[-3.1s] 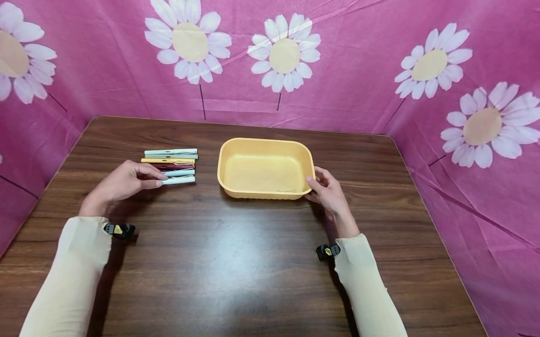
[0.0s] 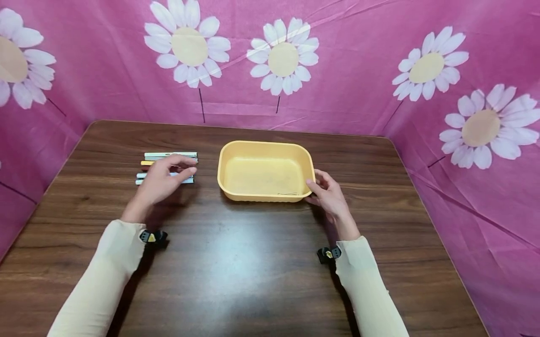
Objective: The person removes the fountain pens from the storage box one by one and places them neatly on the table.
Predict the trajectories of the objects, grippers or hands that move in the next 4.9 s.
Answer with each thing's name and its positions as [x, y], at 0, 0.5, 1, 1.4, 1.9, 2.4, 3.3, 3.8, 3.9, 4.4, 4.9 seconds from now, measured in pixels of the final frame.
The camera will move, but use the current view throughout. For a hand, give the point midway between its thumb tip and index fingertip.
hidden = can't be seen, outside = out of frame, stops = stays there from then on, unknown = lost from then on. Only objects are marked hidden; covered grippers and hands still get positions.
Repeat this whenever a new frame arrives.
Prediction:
reddish-brown fountain pen: hidden hidden hidden hidden hidden hidden [272, 178] [268, 172] [264, 171] [240, 170] [223, 172]
left hand: [198, 166] [241, 170] [261, 174] [265, 185] [266, 192] [264, 193] [268, 178] [260, 171] [257, 170] [231, 169] [215, 171]

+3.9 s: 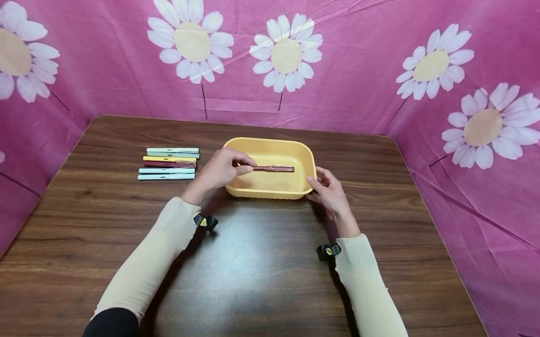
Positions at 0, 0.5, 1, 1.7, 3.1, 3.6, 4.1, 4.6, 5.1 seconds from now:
reddish-brown fountain pen: [266, 168] [242, 166] [225, 168] [215, 169] [184, 170] [176, 175] [168, 180] stops
left hand: [258, 167] [233, 165] [217, 168] [206, 169] [174, 171] [164, 175] [156, 179] stops

